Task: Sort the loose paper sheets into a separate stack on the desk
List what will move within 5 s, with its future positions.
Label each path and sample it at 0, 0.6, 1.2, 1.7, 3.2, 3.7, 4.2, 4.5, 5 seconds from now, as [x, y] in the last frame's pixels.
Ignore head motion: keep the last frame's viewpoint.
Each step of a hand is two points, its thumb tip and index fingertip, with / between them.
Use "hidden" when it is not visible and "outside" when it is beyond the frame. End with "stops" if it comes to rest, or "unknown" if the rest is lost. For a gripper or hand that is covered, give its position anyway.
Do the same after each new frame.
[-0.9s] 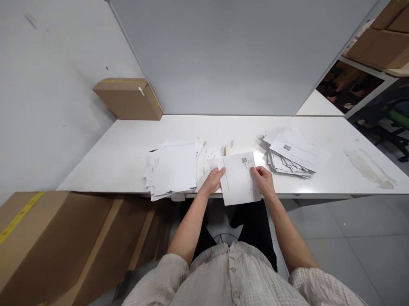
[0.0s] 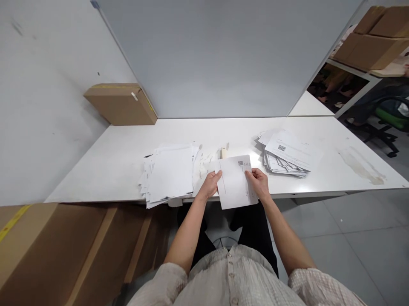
white sheet with QR code: [235, 182] [235, 180] [238, 185] [247, 187] [217, 172] [176, 173] stops
printed sheet with QR code and text: [291, 150] [291, 150] [291, 150] [291, 150] [291, 150] [291, 150] [290, 149] [272, 148] [239, 178]
left hand: [224, 171]/[227, 171] [224, 171]/[228, 172] [219, 169]/[224, 168] [216, 164]/[218, 158] unknown
right hand: [247, 172]/[248, 174] [244, 180]/[241, 173] [246, 184]/[241, 174] [252, 188]/[248, 179] [228, 172]/[224, 159] [194, 166]/[194, 159] [273, 154]/[275, 147] [272, 155]/[269, 150] [278, 151]/[274, 140]

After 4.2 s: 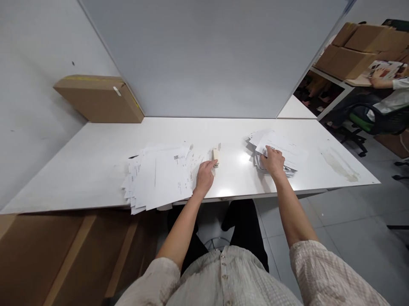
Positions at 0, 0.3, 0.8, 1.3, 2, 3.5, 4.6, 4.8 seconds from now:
printed sheet with QR code and text: [280, 150] [263, 149] [231, 179] [231, 181] [230, 182] [215, 183] hidden hidden
white sheet with bold title: hidden hidden [284, 150] [284, 150] [283, 147] [228, 182] [234, 153] [230, 160]
left hand: [208, 170]/[217, 160] [214, 168]/[215, 157] [218, 173]/[222, 172] [220, 173]/[223, 173] [220, 173]/[222, 172] [219, 169]/[222, 171] [217, 153]/[219, 156] [213, 156]/[215, 163]
right hand: [264, 154]/[265, 147] [263, 156]/[260, 151] [270, 152]/[266, 141] [266, 152]/[266, 153] [267, 155]/[267, 158] [246, 161]/[248, 166] [252, 155]/[252, 153] [247, 158]/[247, 155]

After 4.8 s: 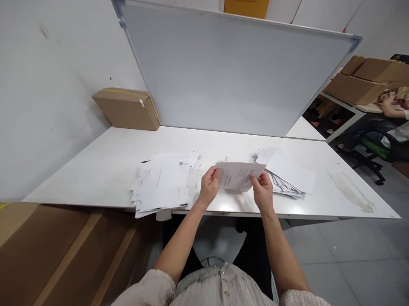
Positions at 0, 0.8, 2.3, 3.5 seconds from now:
white sheet with bold title: [238, 177] [233, 182] [228, 186] [242, 207]
left hand: [221, 169]/[221, 176] [214, 165]/[213, 176] [208, 173]/[208, 182] [211, 175]/[213, 170]
right hand: [253, 175]/[254, 172] [248, 182]/[247, 179] [246, 199]/[244, 192] [250, 206]/[246, 196]

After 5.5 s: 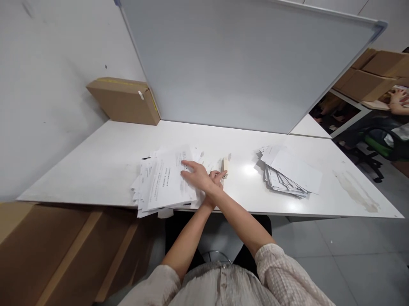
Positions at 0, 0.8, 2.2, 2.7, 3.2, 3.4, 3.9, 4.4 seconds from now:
white sheet with text paragraphs: [296, 168] [296, 168] [281, 181] [241, 194] [240, 193] [240, 194] [239, 195] [224, 195]
white sheet with printed list: hidden hidden hidden [294, 167] [294, 167] [294, 167] [289, 168] [250, 195]
left hand: [221, 179]/[226, 172] [221, 179]/[226, 172] [230, 182]/[232, 174] [231, 181]/[234, 182] [233, 183]/[234, 187] [234, 183]/[234, 187] [233, 182]/[234, 184] [230, 178]/[235, 179]
right hand: [184, 172]/[182, 161] [221, 175]/[221, 164] [299, 176]/[296, 181] [264, 181]/[261, 186] [278, 172]/[276, 170] [280, 173]/[276, 170] [303, 180]/[298, 175] [260, 181]/[261, 185]

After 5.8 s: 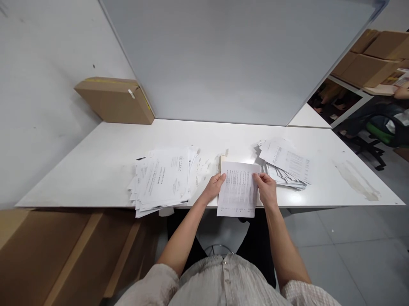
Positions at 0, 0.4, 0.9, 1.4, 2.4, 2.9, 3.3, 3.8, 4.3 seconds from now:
white sheet with printed list: [238, 189] [239, 189] [245, 193] [241, 194] [242, 194] [194, 177] [169, 178] stops
white printed form sheet: [288, 158] [288, 158] [288, 158] [288, 158] [288, 158] [288, 158] [288, 158] [288, 158] [271, 160]
left hand: [226, 174]/[232, 177] [226, 175]/[232, 176] [222, 173]/[226, 173] [212, 172]/[218, 164] [213, 176]/[223, 167] unknown
right hand: [255, 174]/[255, 178] [254, 173]/[255, 177] [255, 190]/[256, 185] [248, 189]/[249, 186] [250, 189]/[251, 184] [205, 169]/[206, 162] unknown

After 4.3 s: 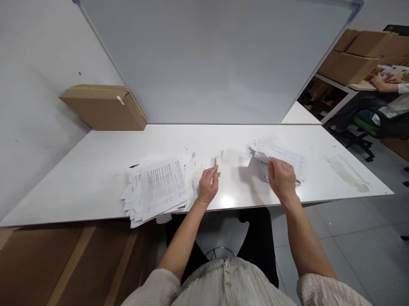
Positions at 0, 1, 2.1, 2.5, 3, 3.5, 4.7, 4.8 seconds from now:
white printed form sheet: [265, 159] [234, 183] [220, 190] hidden hidden hidden hidden hidden
white sheet with printed table: [288, 160] [278, 156] [242, 187] [237, 187] stops
left hand: [217, 175]/[218, 165] [221, 175]/[224, 172] [220, 171]/[227, 176] [222, 174]/[228, 174] [222, 174]/[227, 174] stops
right hand: [270, 165]/[267, 162] [276, 166]/[274, 167] [251, 170]/[255, 176] [249, 172]/[251, 176] [250, 176]/[254, 177] [251, 176]/[254, 171] [252, 177]/[252, 172] [248, 184]/[246, 179]

